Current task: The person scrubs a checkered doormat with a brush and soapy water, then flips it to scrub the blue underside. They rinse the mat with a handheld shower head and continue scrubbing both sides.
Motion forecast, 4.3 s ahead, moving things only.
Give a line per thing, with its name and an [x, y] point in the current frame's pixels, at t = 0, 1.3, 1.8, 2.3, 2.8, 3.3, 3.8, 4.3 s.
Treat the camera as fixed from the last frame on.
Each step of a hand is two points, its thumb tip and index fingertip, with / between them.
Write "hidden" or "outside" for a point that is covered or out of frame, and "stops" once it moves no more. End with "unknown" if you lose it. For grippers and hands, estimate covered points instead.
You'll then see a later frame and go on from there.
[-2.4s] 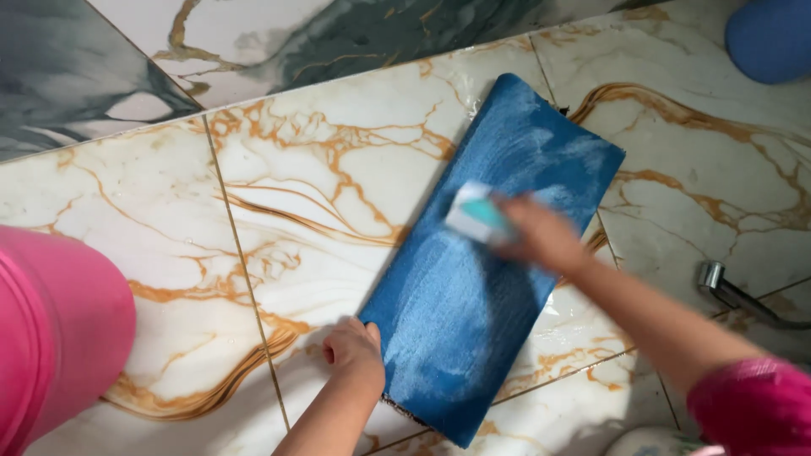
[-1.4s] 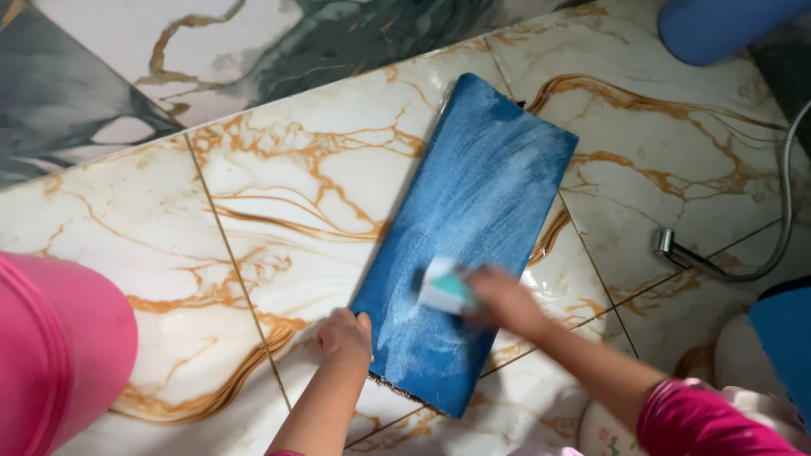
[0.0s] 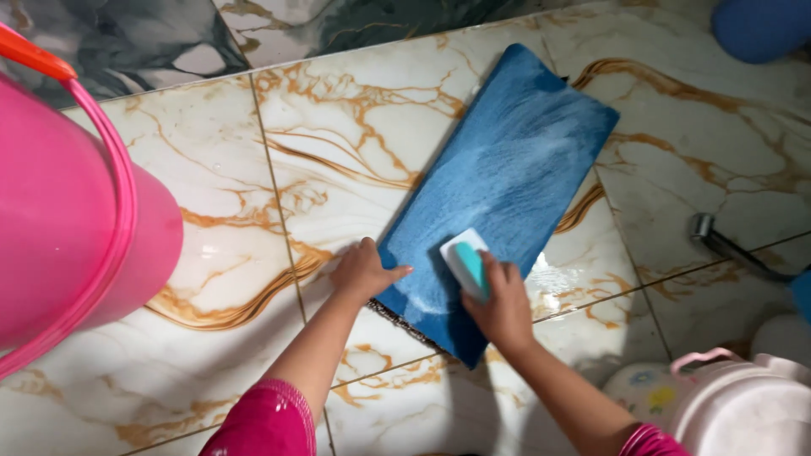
checkered doormat with blue underside: [494, 200] [476, 279] [442, 187] [453, 197] [446, 199] [439, 209] [432, 200] [444, 198]
white scrub brush with teal handle: [471, 266] hidden [582, 217] [381, 254] [411, 226] [489, 176] [563, 137] [515, 170]
left hand: [405, 262]/[373, 251] [373, 398]/[375, 393] [389, 295]/[388, 292] [339, 271]/[325, 233] [340, 284]/[323, 241] stops
right hand: [468, 290]/[488, 247] [512, 212]/[493, 216] [566, 211]/[598, 213] [398, 278]/[404, 229] [423, 256]/[434, 212] [482, 202]/[509, 168] [542, 167]/[572, 143] [497, 197]/[526, 160]

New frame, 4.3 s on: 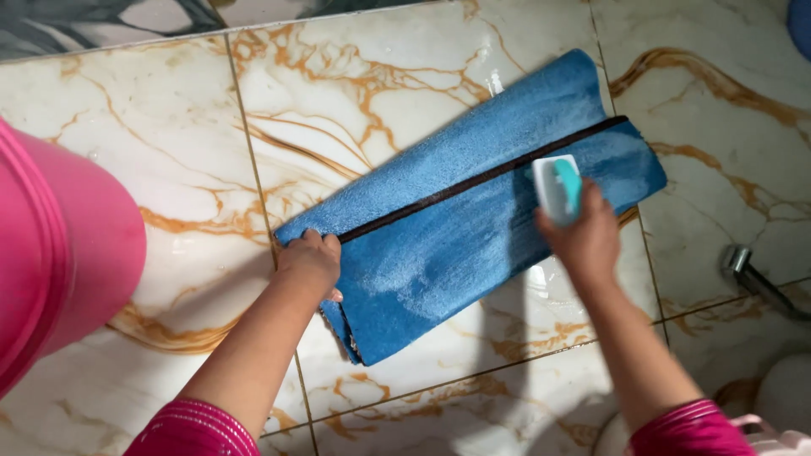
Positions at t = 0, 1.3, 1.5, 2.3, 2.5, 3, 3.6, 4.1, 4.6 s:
checkered doormat with blue underside: [469, 209] [478, 202] [481, 198] [480, 199] [483, 191] [470, 247] [482, 257] [491, 231] [499, 228]
white scrub brush with teal handle: [559, 189] [438, 245] [432, 264] [498, 324] [514, 331] [710, 281] [541, 290] [514, 286] [507, 278]
left hand: [339, 296]/[324, 246] [337, 299]/[323, 243] [337, 298]/[326, 242] [374, 249]/[330, 205] [369, 241]/[330, 199] [447, 395]/[445, 388] [447, 369]/[432, 318] [393, 278]/[394, 224] [390, 263]/[396, 210]
right hand: [533, 217]/[575, 178] [440, 272]/[472, 230] [441, 296]/[456, 244] [483, 356]/[510, 298] [496, 370]/[525, 309] [660, 301]/[742, 265] [530, 323]/[563, 262] [507, 322]/[539, 276] [498, 313]/[533, 265]

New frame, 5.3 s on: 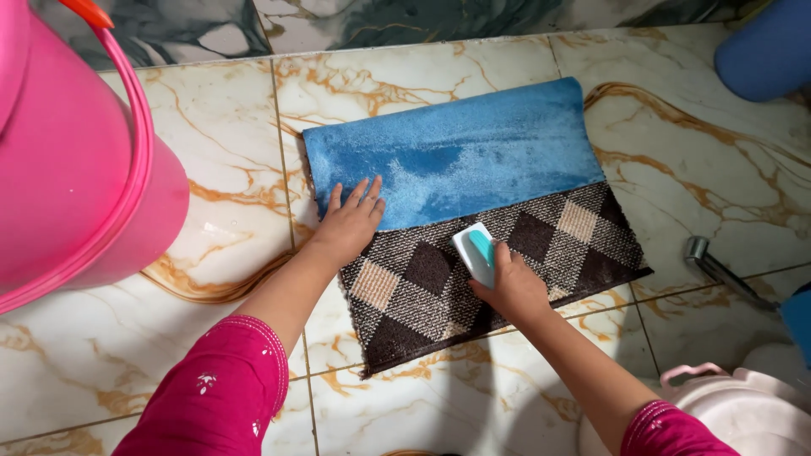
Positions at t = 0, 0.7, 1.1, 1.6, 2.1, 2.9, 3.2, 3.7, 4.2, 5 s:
checkered doormat with blue underside: [466, 213] [472, 211] [474, 211] [478, 187] [468, 154] [454, 160] [461, 167] [463, 165] [458, 173] [448, 180]
white scrub brush with teal handle: [478, 253] [478, 249] [477, 249] [477, 248] [473, 249] [477, 249] [479, 245] [476, 241] [437, 246] [441, 253]
left hand: [366, 220]/[378, 200] [369, 189]/[371, 184] [375, 153]/[366, 152] [347, 47]/[333, 52] [345, 17]/[333, 16] [354, 226]/[341, 205] [361, 266]/[348, 227] [362, 267]/[348, 227] [365, 274]/[353, 232] [381, 280]/[344, 237]
right hand: [472, 284]/[499, 246] [472, 283]/[499, 245] [471, 281]/[499, 242] [470, 279]/[498, 238] [467, 278]/[494, 234] [471, 280]/[498, 239] [472, 278]/[500, 236] [465, 273]/[495, 234] [442, 269]/[457, 223] [707, 283]/[734, 264]

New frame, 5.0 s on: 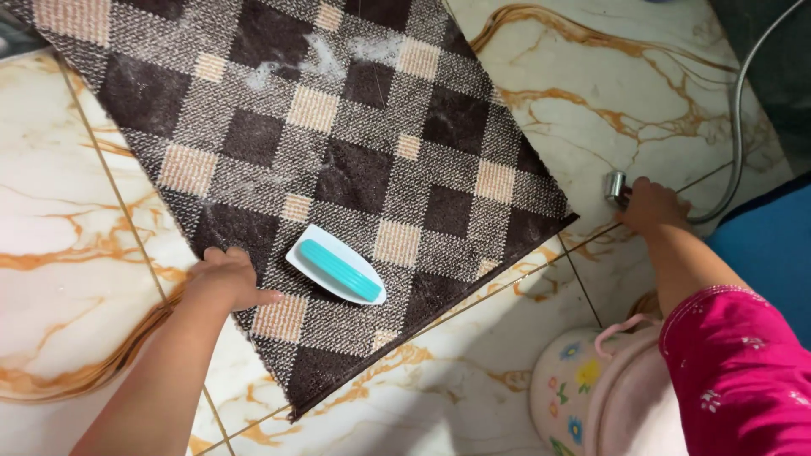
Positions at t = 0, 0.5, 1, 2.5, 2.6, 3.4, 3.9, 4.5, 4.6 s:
checkered doormat with blue underside: [336, 165] [332, 149] [336, 157] [335, 168] [325, 171] [346, 164] [335, 163] [336, 162] [325, 165]
white scrub brush with teal handle: [337, 266] [337, 266] [337, 266] [337, 266] [337, 266] [357, 229] [390, 196] [425, 146] [348, 182]
chrome handheld shower head: [620, 190] [532, 218] [486, 298] [559, 234] [574, 209] [567, 205] stops
left hand: [281, 298]/[227, 258] [279, 292]/[228, 253] [275, 282]/[232, 253] [256, 242]/[237, 229] [253, 258]/[229, 240] [247, 286]/[217, 227] [245, 294]/[217, 235] stops
right hand: [616, 219]/[638, 195] [555, 233]/[543, 207] [513, 303]/[491, 276] [580, 256]/[572, 232] [585, 233]/[587, 210] [380, 268]/[382, 215] [388, 226]/[402, 191] [403, 180]/[423, 155] [364, 215]/[375, 183]

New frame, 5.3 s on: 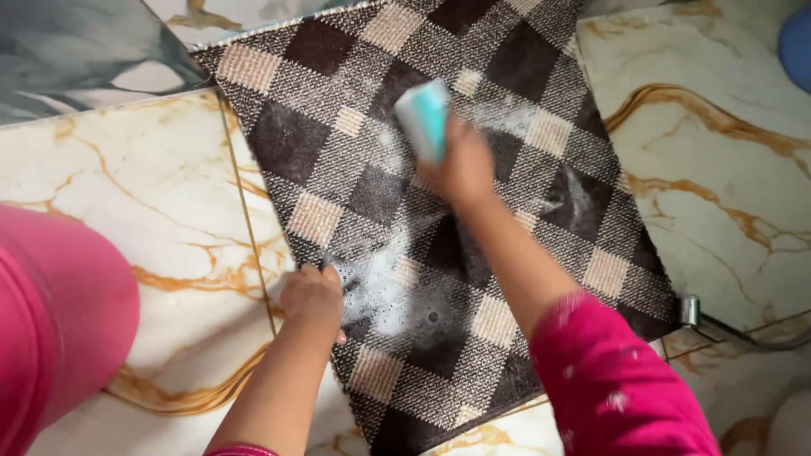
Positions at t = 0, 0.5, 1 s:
white scrub brush with teal handle: [426, 120] [412, 218] [478, 274]
right hand: [437, 167]/[458, 117] [431, 251]/[443, 203] [480, 305]/[500, 250]

